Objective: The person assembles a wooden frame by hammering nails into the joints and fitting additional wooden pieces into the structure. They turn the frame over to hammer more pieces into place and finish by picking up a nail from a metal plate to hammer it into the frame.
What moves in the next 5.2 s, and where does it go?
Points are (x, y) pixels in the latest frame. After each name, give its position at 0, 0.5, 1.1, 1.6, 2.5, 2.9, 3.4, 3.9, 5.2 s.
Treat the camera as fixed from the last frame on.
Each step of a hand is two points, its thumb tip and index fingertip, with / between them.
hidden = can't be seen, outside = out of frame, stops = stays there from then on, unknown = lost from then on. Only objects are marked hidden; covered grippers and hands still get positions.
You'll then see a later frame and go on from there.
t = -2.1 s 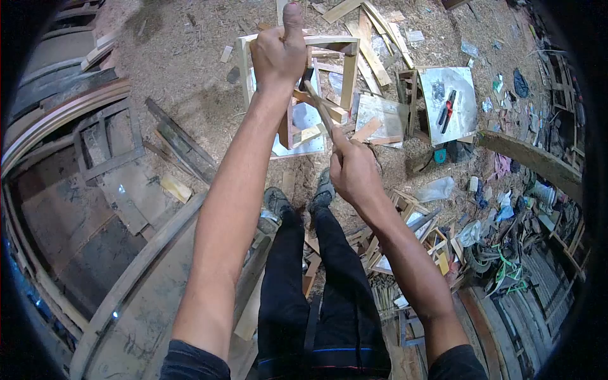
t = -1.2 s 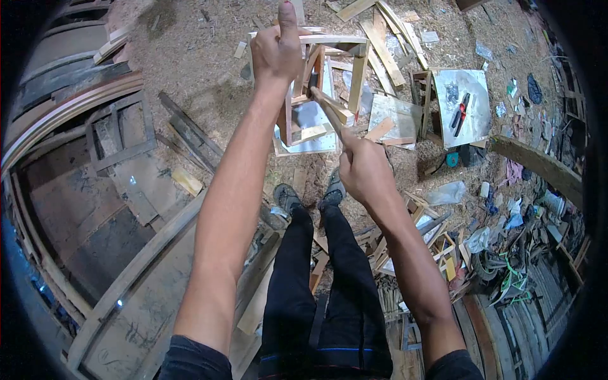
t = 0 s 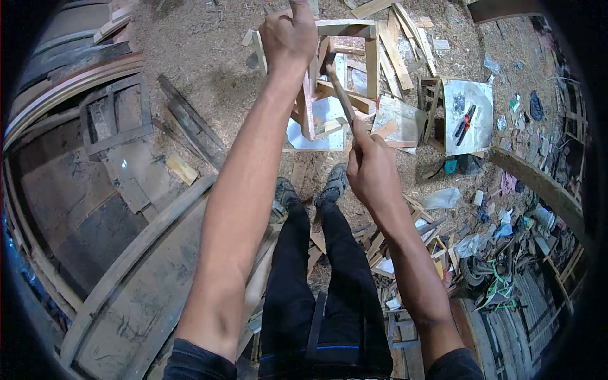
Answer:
wooden stool frame: (325, 72) (338, 75) (343, 75) (348, 81) (315, 54) (315, 55) (319, 61) (320, 61) (313, 55)
hammer with a wooden handle: (342, 96) (350, 108) (349, 112) (360, 111) (352, 161) (352, 130) (347, 128) (348, 122) (338, 97)
left hand: outside/(310, 23) outside/(334, 32) outside/(330, 25) (347, 0)/(351, 32) outside (286, 23)/(262, 38) (282, 21)/(271, 40) (274, 21)/(267, 38) (272, 22)/(277, 48)
right hand: (357, 150)/(359, 124) (362, 144)/(363, 119) (362, 156)/(363, 133) (370, 152)/(369, 131) (358, 202)/(361, 197) (359, 165)/(362, 157) (354, 165)/(358, 157) (356, 155)/(361, 143) (365, 118)/(355, 109)

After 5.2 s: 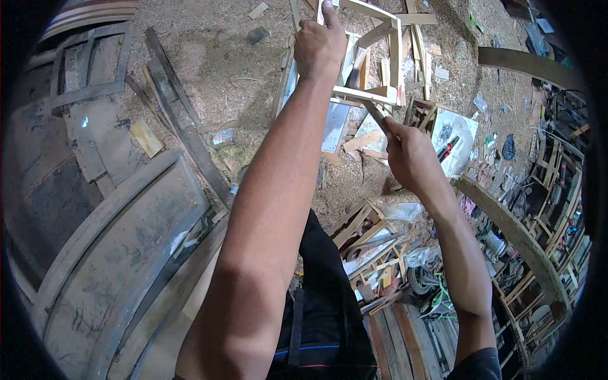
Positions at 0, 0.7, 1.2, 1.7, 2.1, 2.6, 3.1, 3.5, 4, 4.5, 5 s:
wooden stool frame: (351, 55) (356, 57) (356, 53) (335, 79) (459, 281) hidden hidden hidden hidden hidden hidden
hammer with a wooden handle: (371, 108) (379, 109) (381, 115) (354, 231) (397, 335) outside outside hidden hidden hidden hidden
left hand: (327, 5)/(311, 33) (331, 4)/(313, 32) (325, 4)/(298, 18) (221, 57)/(284, 82) (79, 337)/(232, 326) unknown
right hand: (394, 138)/(384, 125) (398, 144)/(391, 130) (392, 148)/(395, 142) (349, 270)/(352, 269) (359, 365)/(363, 354) outside outside unknown

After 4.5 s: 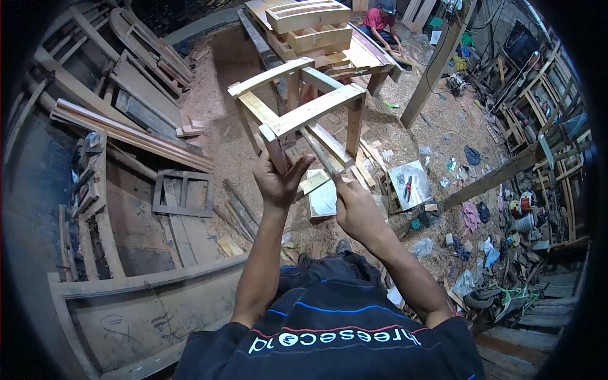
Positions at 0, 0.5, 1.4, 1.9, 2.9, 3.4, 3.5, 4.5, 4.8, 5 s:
wooden stool frame: (302, 119) (298, 122) (329, 175) (326, 179) (327, 184) (330, 187) (331, 188) (328, 195) stops
hammer with a wooden handle: (320, 155) (322, 156) (365, 173) (350, 175) (352, 181) (353, 170) stops
left hand: (311, 157)/(295, 152) (305, 156)/(288, 162) (305, 149)/(310, 166) (305, 160)/(314, 171) (324, 210)/(318, 208) (322, 197)/(320, 192) (319, 190)/(323, 188) (326, 186)/(323, 183) (333, 181)/(332, 183) (334, 181)/(334, 183)
right hand: (342, 199)/(337, 165) (344, 197)/(338, 170) (358, 191)/(358, 186) (341, 192)/(340, 192) (340, 197)/(338, 196) (348, 180)/(345, 183) (350, 180)/(347, 182) (343, 181)/(341, 182) stops

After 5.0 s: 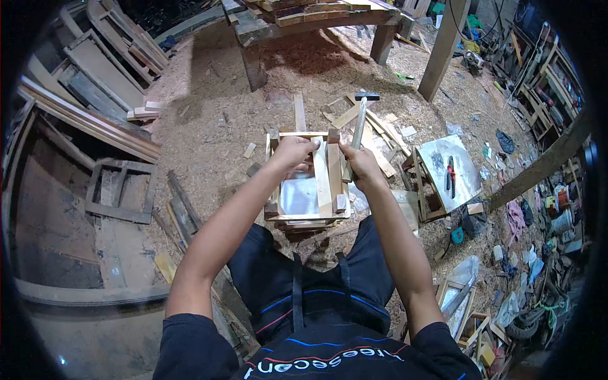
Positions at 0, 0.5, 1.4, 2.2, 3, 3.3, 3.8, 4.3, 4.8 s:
hammer with a wooden handle: (359, 124) (359, 123) (359, 126) (351, 111) (352, 109) (356, 114) (353, 108) (349, 111) (354, 130)
left hand: (319, 142)/(320, 150) (322, 143)/(320, 152) (326, 145)/(323, 154) (329, 150)/(330, 159) (322, 143)/(327, 153) (327, 151)/(326, 159) (325, 151)/(325, 157) (326, 154)/(324, 155) (329, 157)/(330, 156)
right hand: (341, 144)/(337, 153) (342, 145)/(337, 153) (344, 148)/(338, 157) (334, 150)/(337, 153) (339, 150)/(340, 154) (340, 154)/(340, 156) (337, 157)/(342, 150) (331, 150)/(348, 152) (335, 153)/(340, 162)

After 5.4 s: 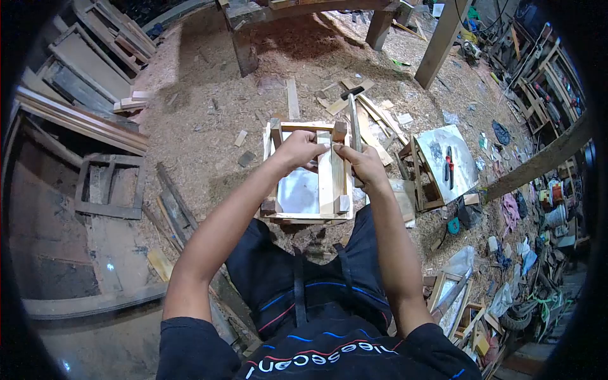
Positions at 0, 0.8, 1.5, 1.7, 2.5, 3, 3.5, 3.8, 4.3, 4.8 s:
wooden stool frame: (308, 171) (304, 163) (277, 143) (276, 143) (277, 145) (278, 142) (281, 138) (289, 142) (302, 157) (301, 154)
hammer with a wooden handle: (354, 122) (357, 122) (332, 204) (332, 187) (337, 181) (359, 198) (328, 117) (343, 96) (350, 132) (345, 127)
pale wooden slat: (325, 174) (322, 169) hidden hidden hidden hidden hidden (294, 158) (305, 175) (305, 172)
left hand: (329, 147)/(327, 149) (263, 133)/(282, 155) (301, 135)/(288, 153) (301, 135)/(288, 152) (305, 133)/(292, 146) (289, 194)/(263, 179) (278, 176)/(267, 172) (256, 146)/(256, 165) (265, 156)/(273, 172) (279, 168)/(279, 170)
right hand: (336, 149)/(337, 154) (339, 147)/(340, 150) (344, 240)/(345, 232) (344, 222)/(345, 215) (347, 214)/(350, 211) (352, 226)/(358, 232) (324, 153)/(323, 152) (336, 136)/(333, 143) (341, 157)/(339, 167) (338, 158)/(337, 161)

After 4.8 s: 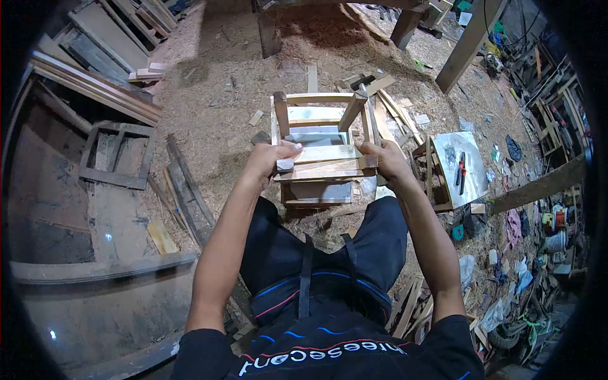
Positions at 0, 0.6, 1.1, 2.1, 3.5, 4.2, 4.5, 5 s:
hammer with a wooden handle: (370, 114) (374, 119) (373, 119) (375, 118) (374, 122) (399, 129) (416, 161) (383, 155)
pale wooden slat: (324, 153) (325, 154) (327, 154) (326, 153) (318, 165) (321, 147) (322, 142) hidden
left hand: (299, 145)/(298, 149) (304, 152)/(299, 151) (301, 149)/(301, 150) (298, 148)/(299, 149) (295, 160)/(291, 157) (291, 132)/(286, 137) (291, 123)/(291, 130) (302, 187)/(298, 166)
right hand: (359, 143)/(357, 147) (359, 153)/(362, 156) (359, 153)/(359, 153) (357, 154)/(361, 155) (351, 165)/(355, 161) (383, 150)/(376, 151) (395, 188)/(391, 191) (385, 156)/(368, 163)

